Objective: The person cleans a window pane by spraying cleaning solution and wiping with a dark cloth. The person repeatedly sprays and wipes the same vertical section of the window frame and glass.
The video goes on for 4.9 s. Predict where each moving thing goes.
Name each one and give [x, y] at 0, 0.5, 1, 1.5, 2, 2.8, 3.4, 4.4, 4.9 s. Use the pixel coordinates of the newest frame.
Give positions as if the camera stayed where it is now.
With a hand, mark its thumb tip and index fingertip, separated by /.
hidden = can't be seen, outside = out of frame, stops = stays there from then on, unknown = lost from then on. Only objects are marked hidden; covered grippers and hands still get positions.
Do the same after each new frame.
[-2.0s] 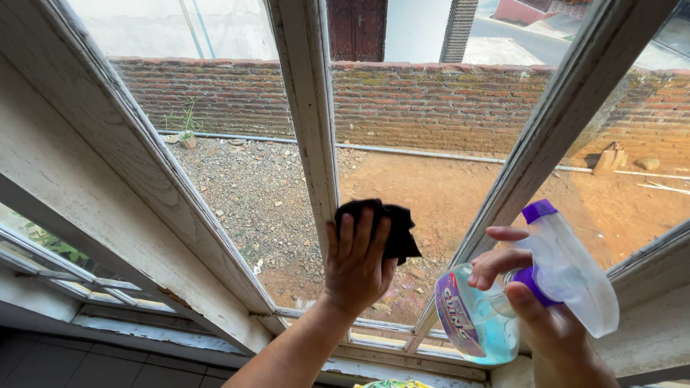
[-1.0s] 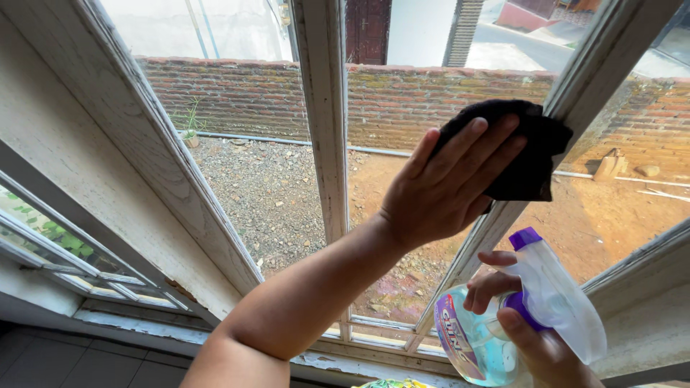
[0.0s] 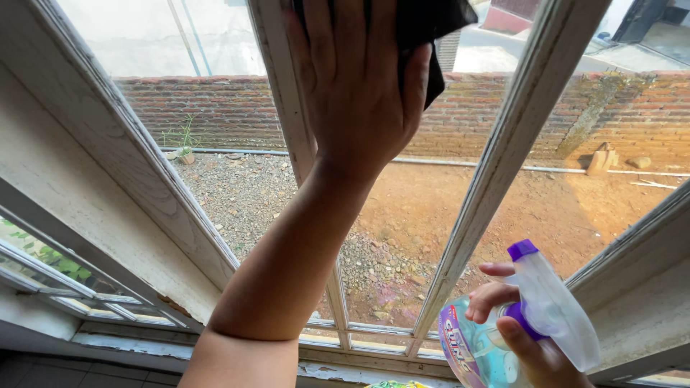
black cleaning cloth: [401, 27] [477, 100] [528, 22] [435, 208] [389, 77] [369, 236] [408, 215] [420, 188] [417, 190]
spray bottle with purple nozzle: [509, 325] [510, 331] [512, 328] [503, 332] [491, 337] [486, 342] [503, 350] [489, 337] [440, 260]
left hand: [423, 50]/outside [472, 139]/[477, 73] [545, 35]/outside [445, 234]/[447, 192] [408, 116]/[384, 59] [397, 259]/[372, 224] [419, 238]/[415, 205] [434, 214]/[435, 189] [449, 309]/[441, 212]
right hand: [501, 322]/[489, 276] [498, 327]/[485, 281] [501, 326]/[484, 296] [491, 331]/[479, 288] [481, 337]/[468, 290] [470, 345]/[460, 294] [489, 348]/[485, 294] [472, 337]/[460, 287] [457, 260]/[451, 210]

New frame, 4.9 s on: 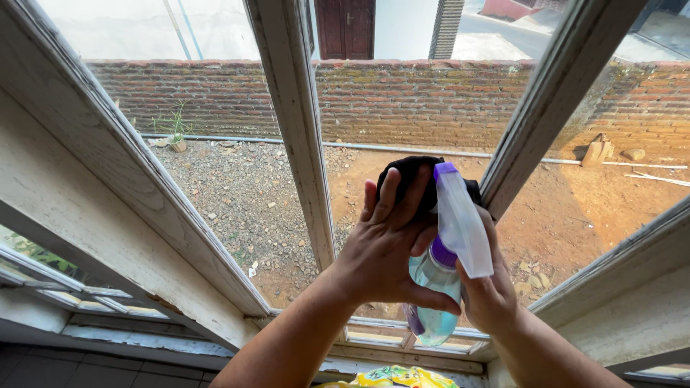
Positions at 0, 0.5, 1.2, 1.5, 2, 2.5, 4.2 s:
black cleaning cloth: [420, 183] [436, 171] [437, 41] [382, 145] [394, 130] [402, 15] [411, 42]
spray bottle with purple nozzle: [444, 259] [434, 251] [319, 312] [295, 323] [279, 318] [240, 288] [239, 276]
left hand: [452, 310]/[446, 207] [457, 272]/[445, 192] [342, 334]/[336, 303] [317, 342]/[315, 324] [296, 341]/[293, 333] [258, 297]/[275, 283] [233, 280]/[262, 270]
right hand: [463, 260]/[456, 205] [474, 244]/[447, 211] [372, 112]/[367, 58] [347, 187]/[321, 161] [358, 187]/[346, 142] [380, 87]/outside [387, 83]/outside

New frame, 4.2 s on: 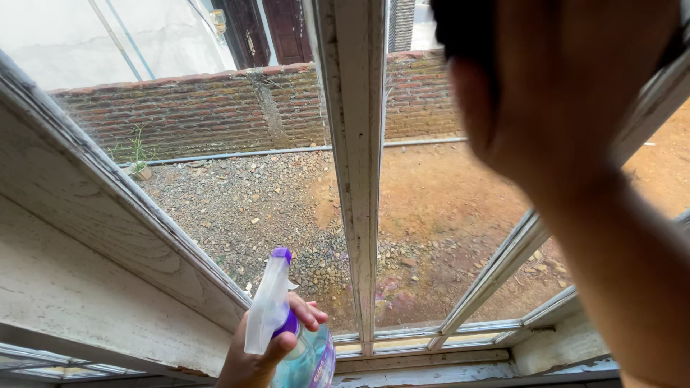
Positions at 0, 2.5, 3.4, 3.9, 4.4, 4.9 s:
black cleaning cloth: [474, 27] hidden [462, 49] [408, 257] [446, 85] [414, 274]
spray bottle with purple nozzle: [286, 325] [279, 337] [293, 352] [292, 360] [290, 364] [288, 373]
left hand: [285, 335]/[305, 311] [289, 329]/[293, 286] [304, 340]/[311, 293] [304, 351]/[306, 306] [304, 363]/[306, 317] [304, 372]/[306, 324]

